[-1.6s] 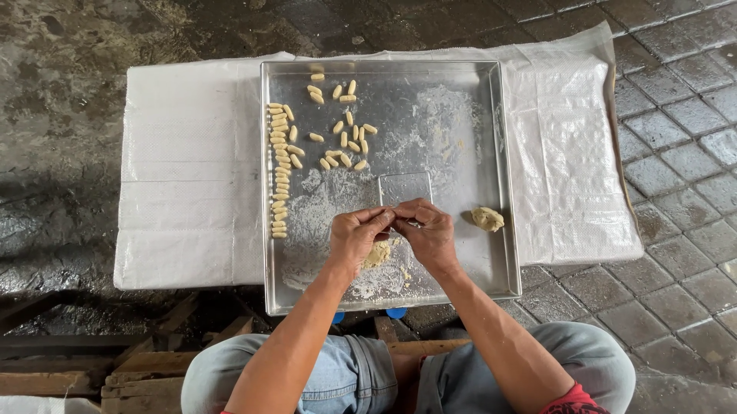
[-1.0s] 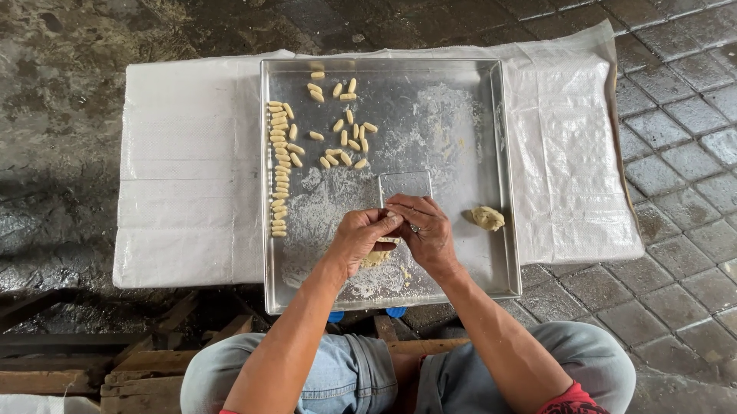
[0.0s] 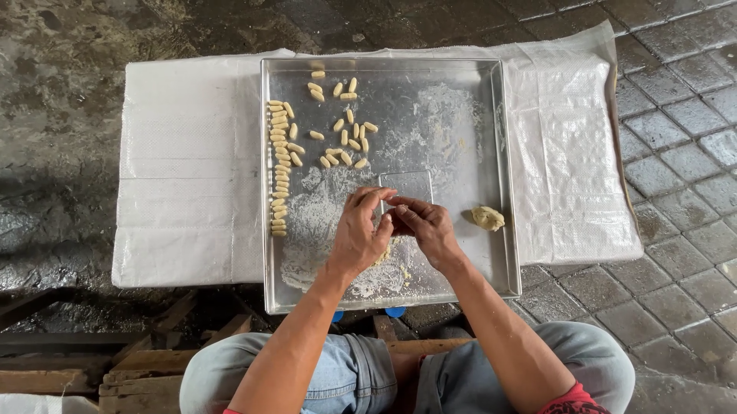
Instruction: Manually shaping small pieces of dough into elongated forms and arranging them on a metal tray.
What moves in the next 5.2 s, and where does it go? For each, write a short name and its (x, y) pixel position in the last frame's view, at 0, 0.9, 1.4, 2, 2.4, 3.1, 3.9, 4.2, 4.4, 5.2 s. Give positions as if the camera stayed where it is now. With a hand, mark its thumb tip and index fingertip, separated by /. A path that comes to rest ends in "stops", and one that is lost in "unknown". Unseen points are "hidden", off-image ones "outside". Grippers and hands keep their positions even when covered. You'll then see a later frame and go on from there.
small elongated dough piece: (391, 208) (400, 212) (397, 211) (390, 211) (405, 201) (405, 203) (411, 201) (408, 200) (408, 200) (401, 201)
left hand: (386, 215)/(394, 194) (402, 214)/(402, 211) (401, 217)/(403, 202) (396, 218)/(388, 211) (404, 209)/(399, 196) (382, 201)/(390, 197) (384, 204)/(390, 199) (383, 205)/(390, 201) (384, 205)/(391, 202) (398, 212)/(394, 201)
right hand: (397, 205)/(388, 201) (402, 211)/(386, 217) (397, 209)/(391, 217) (392, 209)/(385, 212) (410, 199)/(402, 201) (407, 201)/(404, 205) (404, 201)/(400, 196) stops

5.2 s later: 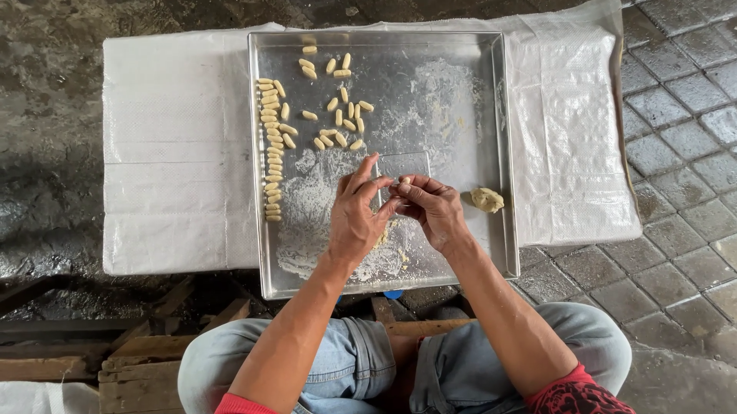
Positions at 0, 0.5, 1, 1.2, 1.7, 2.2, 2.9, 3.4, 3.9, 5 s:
left hand: (395, 195)/(391, 183) (393, 193)/(386, 188) (389, 194)/(391, 181) (387, 194)/(389, 185) (386, 196)/(387, 186) (395, 197)/(394, 190) (385, 197)/(390, 191) (382, 203)/(386, 195) (326, 163)/(322, 151) (371, 248)/(370, 216)
right hand: (401, 185)/(402, 180) (398, 185)/(395, 179) (395, 187)/(396, 181) (394, 187)/(395, 182) (391, 188)/(393, 180) (392, 187)/(395, 182) (392, 190)/(396, 180) (390, 190)/(395, 192) (388, 192)/(391, 197) (379, 245)/(380, 228)

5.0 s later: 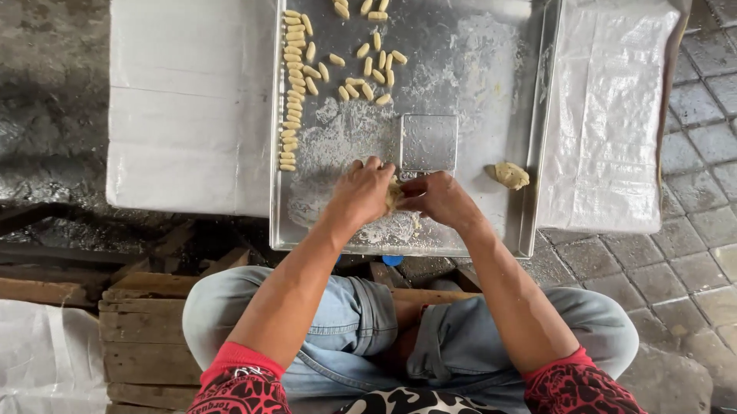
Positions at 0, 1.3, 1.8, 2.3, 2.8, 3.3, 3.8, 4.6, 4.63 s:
small elongated dough piece: hidden (416, 168) (431, 152) (424, 152) (413, 157) (419, 158) (423, 159) (414, 155) (413, 156)
left hand: (384, 210)/(387, 177) (386, 212)/(384, 189) (391, 192)/(385, 173) (395, 181)/(392, 165) (406, 163)/(406, 155) (414, 173)/(416, 160) (416, 164)/(413, 154) (409, 155)/(409, 149) (409, 156)/(408, 150)
right hand: (396, 206)/(398, 190) (413, 169)/(418, 162) (433, 154)/(437, 147) (423, 160)/(425, 151) (412, 159)/(415, 152) (423, 155)/(425, 154) (427, 157)/(426, 157) (415, 158)/(418, 155) (414, 160)/(417, 156)

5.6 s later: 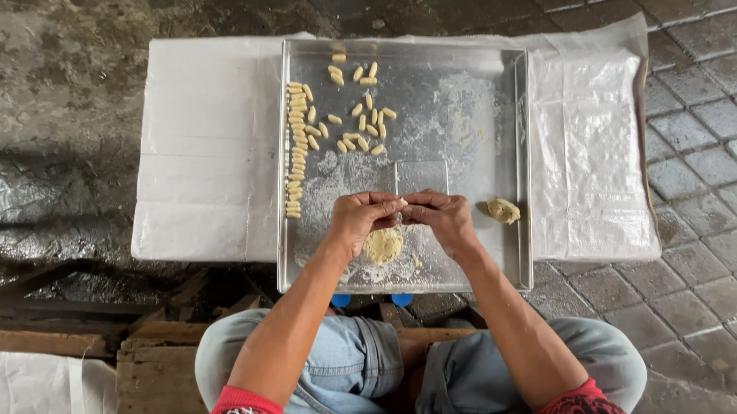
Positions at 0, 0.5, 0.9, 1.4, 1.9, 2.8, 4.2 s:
small elongated dough piece: (403, 202) (402, 202) (396, 210) (404, 205) (399, 203) (409, 194) (418, 198)
left hand: (400, 204)/(396, 198) (399, 200)/(397, 197) (394, 215)/(388, 189) (403, 203)/(402, 201) (404, 208)/(410, 216) (400, 210)/(409, 184) (415, 209)/(424, 193)
right hand: (400, 208)/(404, 198) (399, 207)/(403, 201) (396, 217)/(393, 205) (400, 208)/(404, 198) (398, 215)/(403, 202) (415, 189)/(405, 195) (413, 198)/(406, 201)

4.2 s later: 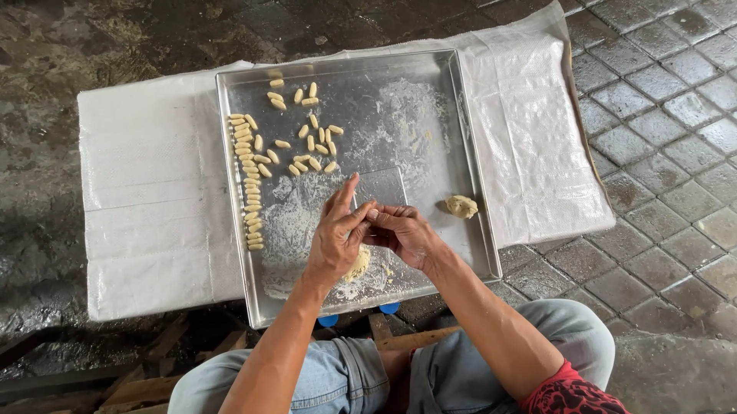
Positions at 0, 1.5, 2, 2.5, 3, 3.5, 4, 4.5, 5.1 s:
small elongated dough piece: (373, 210) (340, 224) (334, 232) (359, 210) (366, 208) (371, 203) (375, 199) stops
left hand: (371, 222)/(377, 204) (367, 217)/(366, 206) (370, 223)/(370, 204) (335, 202)/(337, 188) (339, 205)/(344, 192) (341, 206)/(346, 195) (344, 208)/(349, 198) (344, 210)/(350, 202) (349, 212)/(353, 206)
right hand: (368, 211)/(363, 215) (363, 213)/(357, 217) (371, 212)/(368, 210) (379, 204)/(380, 195) (383, 202)/(384, 191) (385, 199)/(388, 190) (391, 192)/(391, 185) stops

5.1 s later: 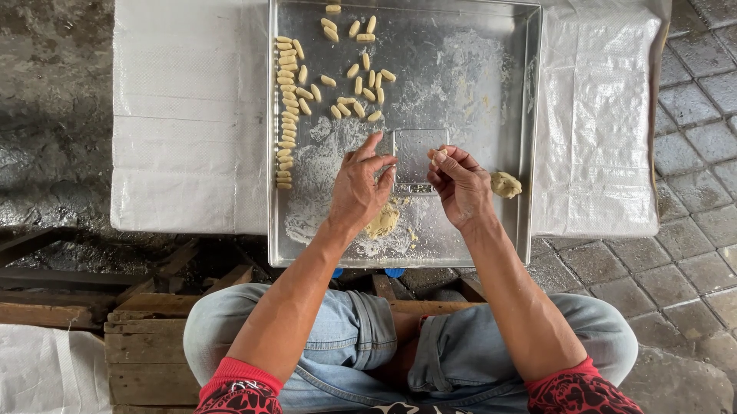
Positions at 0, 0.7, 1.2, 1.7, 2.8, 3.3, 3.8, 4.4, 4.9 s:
small elongated dough piece: (441, 154) (443, 153) (438, 166) (382, 46) (390, 28) stops
crumbly yellow dough mound: (382, 217) (382, 217) (382, 217) (388, 217) (388, 232) (386, 205) (373, 228) stops
left hand: (393, 167)/(397, 161) (394, 171)/(397, 165) (390, 189)/(390, 183) (391, 226)/(377, 207) (382, 224)/(379, 207) (387, 226)/(372, 209) (496, 304)/(502, 315) (382, 185)/(387, 176) (400, 174)/(398, 168)
right hand: (438, 154)/(442, 150) (434, 156)/(439, 151) (430, 167)/(435, 164) (433, 154)/(440, 138) (401, 207)/(404, 194) (394, 191)/(399, 188) (426, 170)/(426, 166) (436, 164)/(434, 158) (416, 167)/(418, 156)

